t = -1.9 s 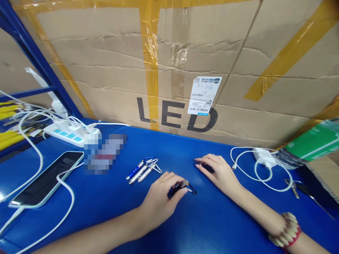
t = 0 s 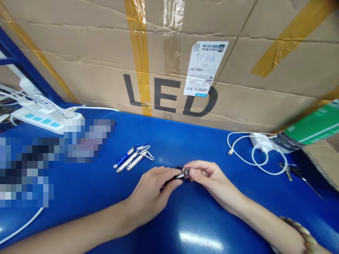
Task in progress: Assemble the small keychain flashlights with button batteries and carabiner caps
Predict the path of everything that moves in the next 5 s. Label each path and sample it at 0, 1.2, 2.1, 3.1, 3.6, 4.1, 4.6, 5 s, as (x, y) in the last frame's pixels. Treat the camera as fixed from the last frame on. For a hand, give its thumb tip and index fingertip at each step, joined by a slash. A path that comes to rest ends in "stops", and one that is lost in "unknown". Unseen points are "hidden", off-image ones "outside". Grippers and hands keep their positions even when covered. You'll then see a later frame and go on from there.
black keychain flashlight with carabiner: (175, 177) (175, 176) (177, 185) (178, 181) (176, 178) (175, 176) (175, 179) (175, 182)
small silver flashlight cap: (187, 172) (190, 172) (188, 187) (188, 180) (186, 177) (185, 177) (184, 179) (185, 183)
left hand: (180, 178)/(186, 181) (180, 177)/(185, 180) (180, 185)/(187, 193) (180, 179)/(195, 176) (176, 178)/(187, 181) (178, 177)/(187, 179) (176, 178)/(184, 185) (177, 183)/(181, 188)
right hand: (187, 171)/(182, 168) (189, 172)/(188, 172) (184, 197)/(188, 203) (185, 183)/(186, 197) (183, 183)/(192, 185) (185, 181)/(182, 174) (192, 178)/(181, 181) (188, 181)/(184, 184)

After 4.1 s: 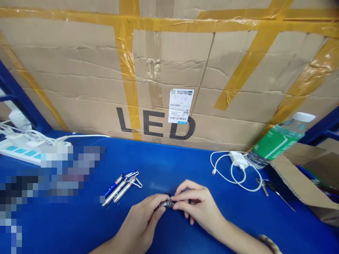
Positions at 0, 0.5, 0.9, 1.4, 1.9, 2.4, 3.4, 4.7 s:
black keychain flashlight with carabiner: (162, 204) (162, 206) (163, 210) (163, 215) (162, 210) (162, 210) (163, 217) (166, 213)
small silver flashlight cap: (171, 203) (169, 206) (172, 210) (172, 214) (171, 208) (169, 208) (172, 217) (175, 213)
left hand: (164, 204)/(173, 206) (163, 206)/(171, 212) (164, 211)/(168, 217) (166, 215)/(172, 218) (164, 210)/(173, 208) (165, 211)/(173, 214) (165, 216)/(168, 226) (170, 215)/(179, 206)
right hand: (170, 208)/(168, 200) (176, 204)/(167, 208) (174, 208)/(171, 212) (166, 222)/(177, 222) (166, 219)/(176, 215) (178, 206)/(170, 211) (170, 217)/(175, 222) (171, 218)/(180, 212)

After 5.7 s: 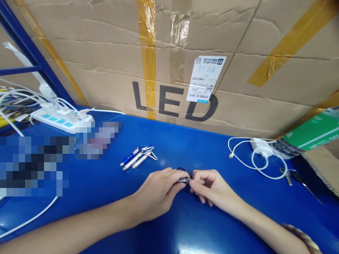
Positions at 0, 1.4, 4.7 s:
black keychain flashlight with carabiner: (180, 181) (181, 179) (181, 168)
left hand: (183, 181)/(190, 184) (182, 180)/(188, 182) (186, 174)/(201, 176)
right hand: (185, 181)/(195, 193) (189, 179)/(187, 179) (218, 159)/(204, 159)

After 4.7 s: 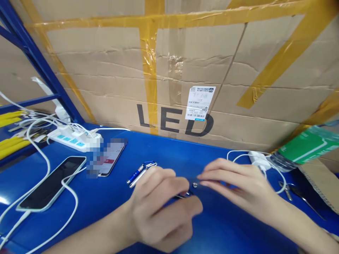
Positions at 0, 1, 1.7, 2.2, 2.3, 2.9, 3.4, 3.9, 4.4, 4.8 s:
black keychain flashlight with carabiner: (180, 195) (181, 196) (182, 192) (180, 187) (181, 189) (187, 205) (192, 209) (189, 202) stops
silver button battery: (195, 185) (195, 185) (195, 185) (195, 185) (195, 185) hidden hidden hidden hidden (203, 197)
left hand: (184, 201)/(195, 202) (190, 209)/(182, 190) (182, 197)/(180, 194) (183, 189)/(185, 187) (183, 191)/(187, 189) (191, 206)/(197, 206) (195, 210)/(200, 209) (192, 205)/(195, 203) stops
right hand: (211, 184)/(200, 182) (197, 189)/(194, 193) (189, 182)/(191, 186) (193, 183)/(193, 185) (193, 184)/(193, 187) (191, 206)/(196, 201) (191, 200)/(192, 199) (194, 205)/(192, 204) (192, 210)/(192, 209) (203, 193)/(199, 189)

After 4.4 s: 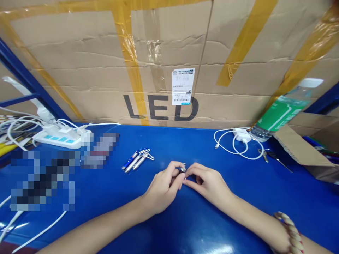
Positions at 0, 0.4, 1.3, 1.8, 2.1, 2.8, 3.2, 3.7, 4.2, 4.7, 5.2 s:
black keychain flashlight with carabiner: (179, 171) (178, 171) (179, 175) (177, 170) (176, 171) (173, 169) (174, 170) (178, 174) (181, 178) (184, 182) (184, 182)
small silver flashlight cap: (184, 164) (184, 164) (184, 164) (187, 167) (188, 169) (192, 173) (191, 173) (189, 173) (189, 177) (190, 183) (189, 182)
silver button battery: hidden (188, 158) (185, 171) hidden hidden hidden hidden hidden hidden hidden hidden
left hand: (182, 174)/(185, 171) (179, 173)/(184, 172) (182, 176)/(186, 175) (180, 171)/(183, 170) (182, 170)/(184, 170) (180, 168)/(182, 167) (182, 169)/(183, 168) (185, 174)/(189, 176) (184, 178)/(190, 182) (183, 181)/(189, 184) (186, 180)/(188, 187)
right hand: (183, 180)/(184, 180) (188, 158)/(186, 159) (188, 170)/(185, 174) (187, 172)/(178, 164) (187, 172)/(176, 165) (189, 171)/(186, 171) (188, 169)/(188, 171) (191, 169)/(189, 172) (188, 174)/(192, 178) (189, 181)/(193, 186) (186, 179)/(194, 193)

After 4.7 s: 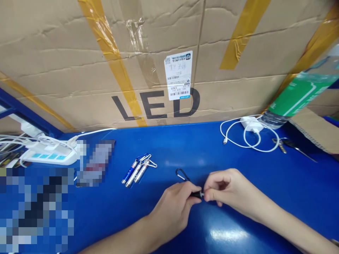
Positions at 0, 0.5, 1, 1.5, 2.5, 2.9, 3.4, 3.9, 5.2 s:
black keychain flashlight with carabiner: (194, 195) (195, 195) (195, 192) (190, 187) (193, 191) (193, 193) (194, 197) (191, 192) (192, 197)
small silver flashlight cap: (202, 194) (201, 194) (200, 192) (195, 187) (198, 192) (199, 194) (199, 200) (198, 191) (202, 199)
left hand: (194, 194)/(201, 196) (197, 193)/(201, 201) (194, 192)/(204, 192) (189, 190)/(199, 187) (191, 195)/(197, 191) (193, 198)/(196, 196) (196, 201)/(199, 201) (193, 193)/(204, 190) (194, 197)/(194, 203)
right hand: (201, 194)/(207, 201) (197, 194)/(209, 210) (196, 193)/(208, 209) (214, 189)/(198, 186) (204, 192)/(199, 198) (199, 194)/(202, 200) (194, 203)/(209, 209) (195, 193)/(209, 203) (198, 198)/(205, 202)

